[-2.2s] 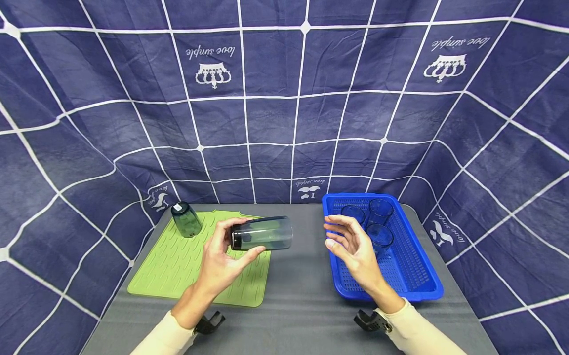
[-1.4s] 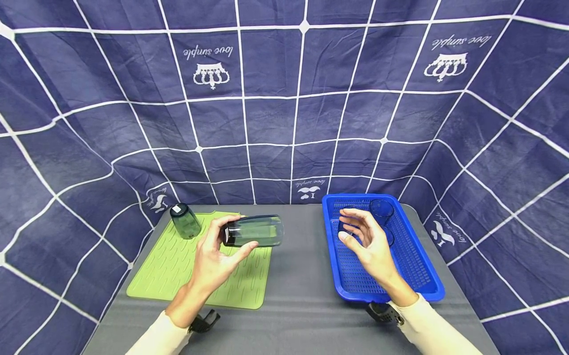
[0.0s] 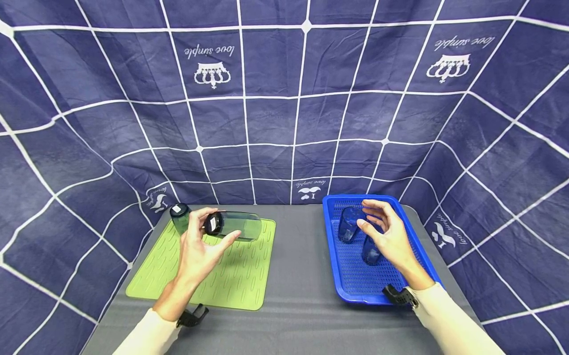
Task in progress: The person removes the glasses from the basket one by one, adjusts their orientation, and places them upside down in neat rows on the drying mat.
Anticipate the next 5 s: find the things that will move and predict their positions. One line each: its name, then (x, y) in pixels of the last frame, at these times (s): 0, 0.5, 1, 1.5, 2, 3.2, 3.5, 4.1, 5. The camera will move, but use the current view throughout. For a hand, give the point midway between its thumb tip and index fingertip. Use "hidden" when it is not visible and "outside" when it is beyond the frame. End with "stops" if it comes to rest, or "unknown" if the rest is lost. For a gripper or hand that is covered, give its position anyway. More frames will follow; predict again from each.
dark translucent glass: (232, 225) (227, 223) stops
left hand: (220, 224) (216, 219) (215, 216) (214, 213) (212, 212) (214, 214) (215, 213) (217, 213) (219, 213)
right hand: (361, 213) (362, 210) (361, 209) (357, 210) (355, 210) (345, 215) stops

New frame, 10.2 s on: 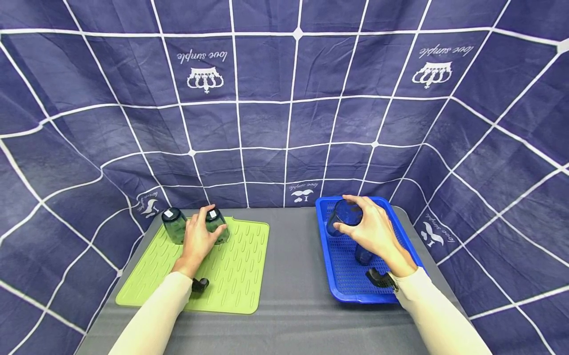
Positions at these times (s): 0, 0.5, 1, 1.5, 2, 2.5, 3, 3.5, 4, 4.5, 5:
dark translucent glass: (343, 218) (342, 217) (337, 217) (335, 217) (331, 220) (327, 224) (320, 228) (312, 233) (304, 239) (298, 239) (293, 237)
left hand: (213, 217) (213, 217) (215, 215) (226, 215) (240, 219) (252, 224) (261, 231) (270, 239) (276, 245) stops
right hand: (338, 211) (337, 211) (330, 211) (328, 212) (326, 215) (321, 220) (317, 224) (312, 229) (305, 234) (308, 233) (308, 229)

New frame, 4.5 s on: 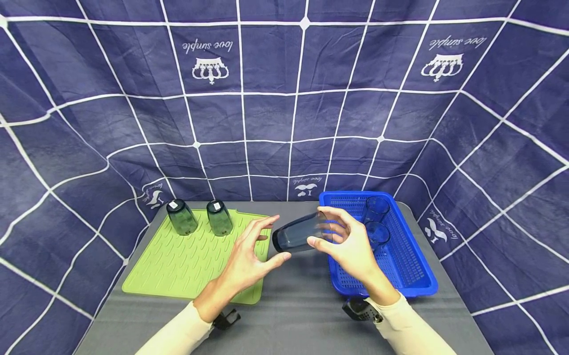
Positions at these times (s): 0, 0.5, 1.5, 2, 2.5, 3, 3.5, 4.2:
dark translucent glass: (301, 233) (296, 231) (293, 231) (291, 232) (291, 235) (290, 236) (285, 234) (278, 230)
left hand: (281, 238) (279, 235) (282, 234) (280, 237) (282, 240) (281, 241) (275, 239) (268, 237)

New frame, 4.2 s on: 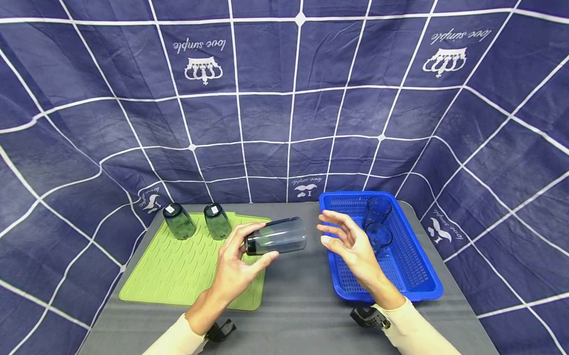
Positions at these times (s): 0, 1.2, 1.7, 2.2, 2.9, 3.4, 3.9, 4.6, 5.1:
dark translucent glass: (276, 236) (256, 233) (248, 230) (242, 225) (240, 221) (241, 220) (245, 220) (248, 221) (251, 224)
left hand: (266, 243) (248, 236) (239, 232) (231, 227) (232, 220) (235, 217) (239, 215) (245, 215) (249, 214)
right hand: (321, 228) (343, 225) (350, 225) (357, 224) (365, 220) (368, 221) (371, 224) (371, 226) (371, 228)

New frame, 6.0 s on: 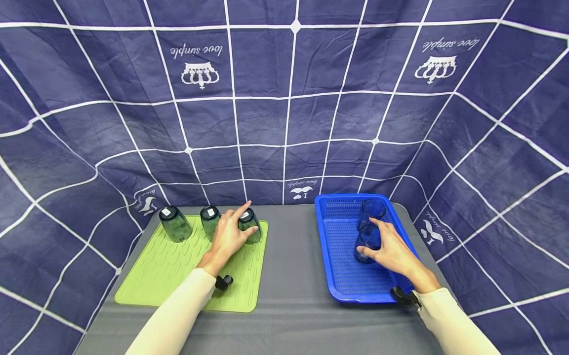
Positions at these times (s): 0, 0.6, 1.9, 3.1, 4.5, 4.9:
dark translucent glass: (368, 244) (367, 243) (366, 244) (365, 245) (353, 240) (348, 237)
right hand: (363, 236) (361, 238) (363, 238) (362, 240) (349, 234) (344, 232)

